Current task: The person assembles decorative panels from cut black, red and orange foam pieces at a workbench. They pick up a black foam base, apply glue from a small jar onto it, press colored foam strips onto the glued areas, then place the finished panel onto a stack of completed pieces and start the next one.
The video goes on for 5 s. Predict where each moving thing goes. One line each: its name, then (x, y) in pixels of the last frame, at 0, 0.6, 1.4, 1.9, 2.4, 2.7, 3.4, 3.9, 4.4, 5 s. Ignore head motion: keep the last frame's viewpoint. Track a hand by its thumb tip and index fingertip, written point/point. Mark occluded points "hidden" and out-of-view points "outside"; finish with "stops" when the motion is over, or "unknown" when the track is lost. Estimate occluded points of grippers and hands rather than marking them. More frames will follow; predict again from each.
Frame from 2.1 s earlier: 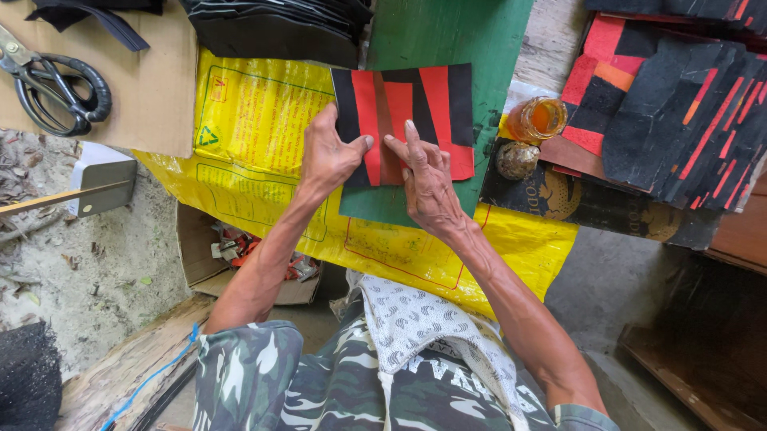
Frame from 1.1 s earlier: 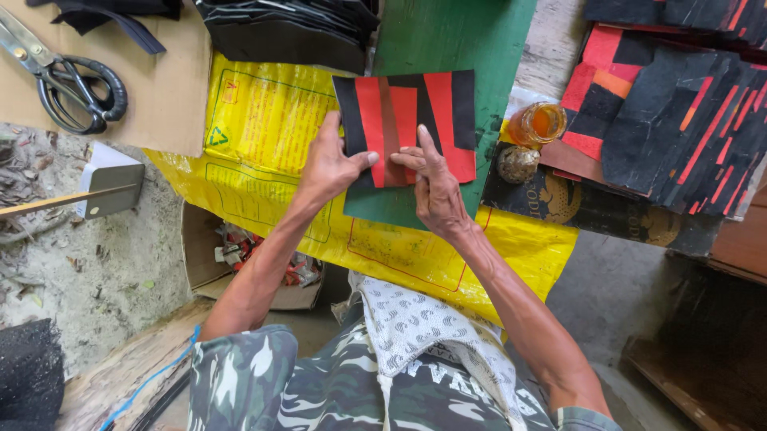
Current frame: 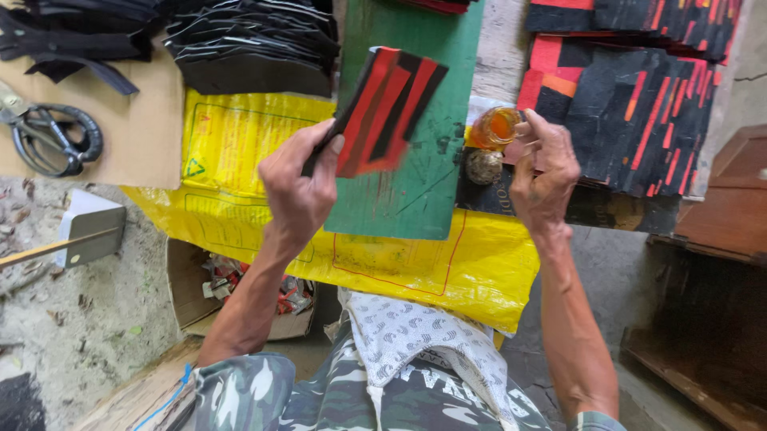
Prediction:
red and black patchwork panel: (383, 114) (392, 141) (392, 139) (389, 137) (388, 143) (389, 140) (436, 185) (438, 191) (437, 183) (431, 176)
left hand: (336, 145)/(334, 131) (363, 161)/(336, 117) (369, 157)/(337, 121) (365, 149)/(360, 124) (365, 150)/(363, 118) (378, 151)/(375, 127) (406, 190)/(416, 165) (411, 192)/(419, 170) (409, 184)/(417, 162) (406, 178)/(414, 155)
right hand: (526, 150)/(521, 114) (524, 148)/(503, 134) (517, 151)/(503, 141) (497, 152)/(484, 99) (454, 150)/(439, 87) (468, 158)/(469, 105) (520, 149)/(565, 112) (530, 150)/(539, 117) (522, 164)/(530, 121) (512, 172)/(519, 126)

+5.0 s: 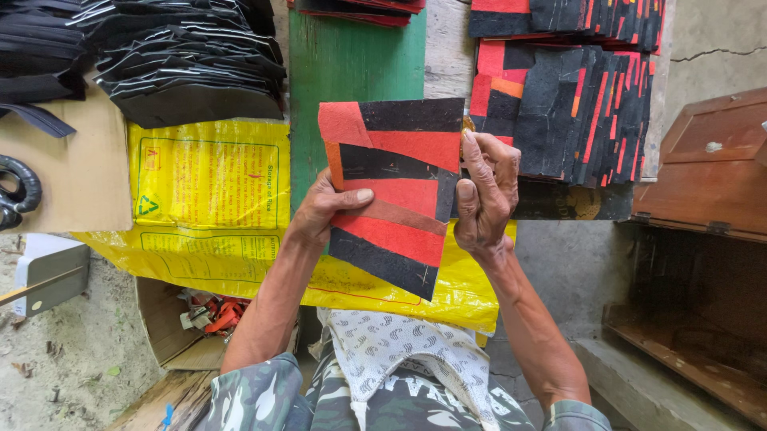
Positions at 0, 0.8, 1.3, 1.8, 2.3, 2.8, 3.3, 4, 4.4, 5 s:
red and black patchwork panel: (391, 189) (392, 186) (396, 188) (384, 167) (385, 158) (364, 128) (355, 123) (353, 125) (312, 111) (335, 124)
left hand: (366, 194)/(372, 170) (370, 194)/(376, 167) (370, 193)/(376, 167) (364, 178)/(369, 151) (365, 172)/(365, 149) (345, 154)/(345, 133) (337, 154)/(335, 140) (331, 158)/(331, 144) (301, 145)/(291, 123) (315, 151)/(311, 128)
right hand: (464, 182)/(466, 137) (476, 180)/(469, 118) (476, 176)/(472, 116) (456, 206)/(450, 155) (459, 186)/(498, 145) (470, 181)/(512, 131) (444, 192)/(482, 136) (444, 191)/(478, 138) (462, 200)/(475, 145) (481, 161)/(476, 130)

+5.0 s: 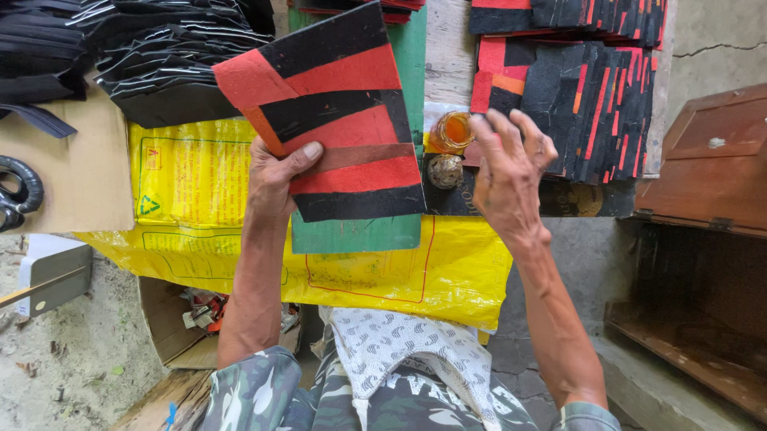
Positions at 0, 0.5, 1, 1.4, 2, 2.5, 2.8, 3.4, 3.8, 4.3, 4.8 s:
red and black patchwork panel: (336, 122) (374, 152) (380, 142) (383, 140) (383, 146) (371, 128) (370, 131) (358, 120) (352, 110) (348, 107) (346, 107)
left hand: (316, 149)/(312, 126) (352, 164)/(356, 138) (362, 169)/(364, 132) (364, 169)/(368, 131) (365, 172)/(368, 137) (356, 161)/(357, 126) (355, 162)/(355, 126) (348, 155)/(346, 121) (339, 148)/(335, 111) stops
right hand: (482, 157)/(477, 126) (474, 153)/(461, 143) (469, 170)/(474, 132) (455, 175)/(455, 137) (458, 171)/(457, 130) (451, 200)/(445, 160) (449, 198)/(445, 154) (443, 208)/(438, 164) (472, 207)/(462, 167) (450, 217)/(438, 155) (447, 218)/(438, 159)

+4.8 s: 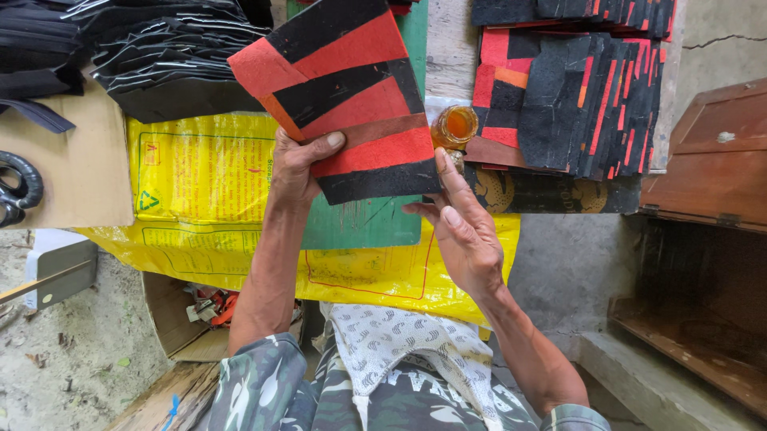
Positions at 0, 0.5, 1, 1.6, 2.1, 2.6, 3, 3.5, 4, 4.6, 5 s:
red and black patchwork panel: (345, 101) (340, 99) (337, 95) (337, 91) (335, 91) (338, 92) (337, 91) (346, 101) (412, 149) outside outside
left hand: (337, 139)/(330, 103) (335, 138)/(327, 101) (334, 136)/(325, 97) (332, 132)/(319, 96) (329, 132)/(317, 91) (330, 133)/(318, 95) (330, 132)/(318, 93) (335, 142)/(334, 100) (368, 170)/(382, 131) outside outside
right hand: (447, 215)/(439, 155) (444, 214)/(441, 165) (441, 214)/(439, 166) (425, 211)/(441, 163) (446, 222)/(454, 163) (470, 223)/(443, 151) (469, 221)/(438, 152) (457, 226)/(430, 185) (571, 143)/(634, 103) (621, 170)/(694, 136) (585, 178)/(632, 148)

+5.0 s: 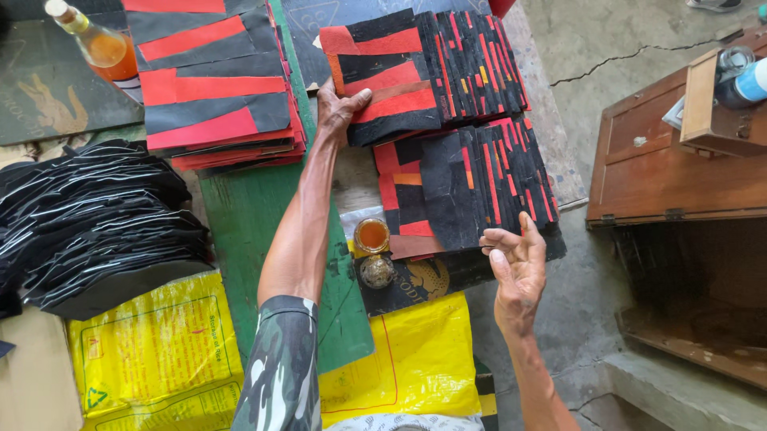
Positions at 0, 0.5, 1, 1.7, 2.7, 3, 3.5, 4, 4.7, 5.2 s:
red and black patchwork panel: (383, 77) (387, 73) (382, 79) (315, 186) stops
curved black foam piece: (132, 290) (132, 290) (132, 290) (132, 290) (120, 335) (214, 324) (275, 297) (308, 303) (345, 325) (348, 324)
left hand: (373, 88)/(362, 65) (378, 85)/(368, 64) (376, 94)/(342, 47) (170, 279)/(161, 263) (125, 336)/(119, 306) (239, 339)/(220, 302) (286, 286)/(254, 256) (318, 300)/(311, 263) (354, 321)/(348, 266) (355, 321)/(351, 267)
right hand: (495, 252)/(523, 215) (486, 254)/(508, 219) (476, 259)/(496, 224) (416, 273)/(415, 240) (397, 294)/(396, 254) (404, 260)/(389, 233) (402, 246)/(381, 240) (406, 249)/(382, 245) (369, 274)/(365, 239) (372, 276)/(367, 242)

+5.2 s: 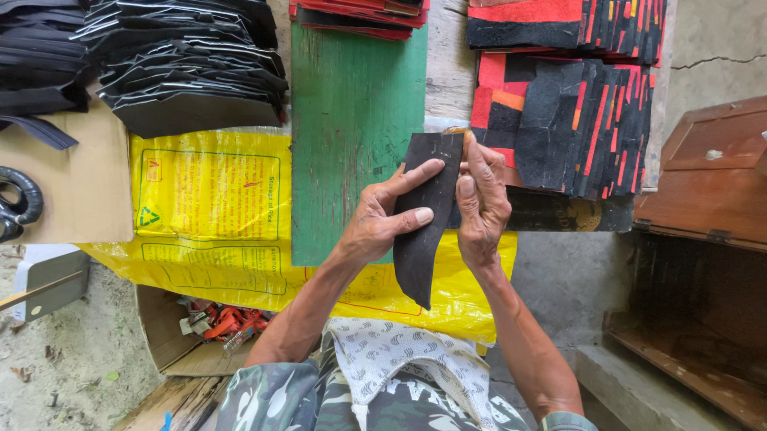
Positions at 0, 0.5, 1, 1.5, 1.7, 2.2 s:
curved black foam piece: (425, 217) (421, 206) (428, 211) (420, 187) (423, 188) (418, 159)
left hand: (429, 218)/(436, 165) (427, 208)/(430, 154) (432, 213)/(439, 157) (427, 191)/(425, 135) (430, 190)/(428, 135) (423, 170)/(417, 141)
right hand: (461, 178)/(469, 141) (455, 197)/(457, 161) (476, 179)/(477, 133) (450, 221)/(450, 176) (451, 220)/(452, 180) (469, 209)/(468, 164)

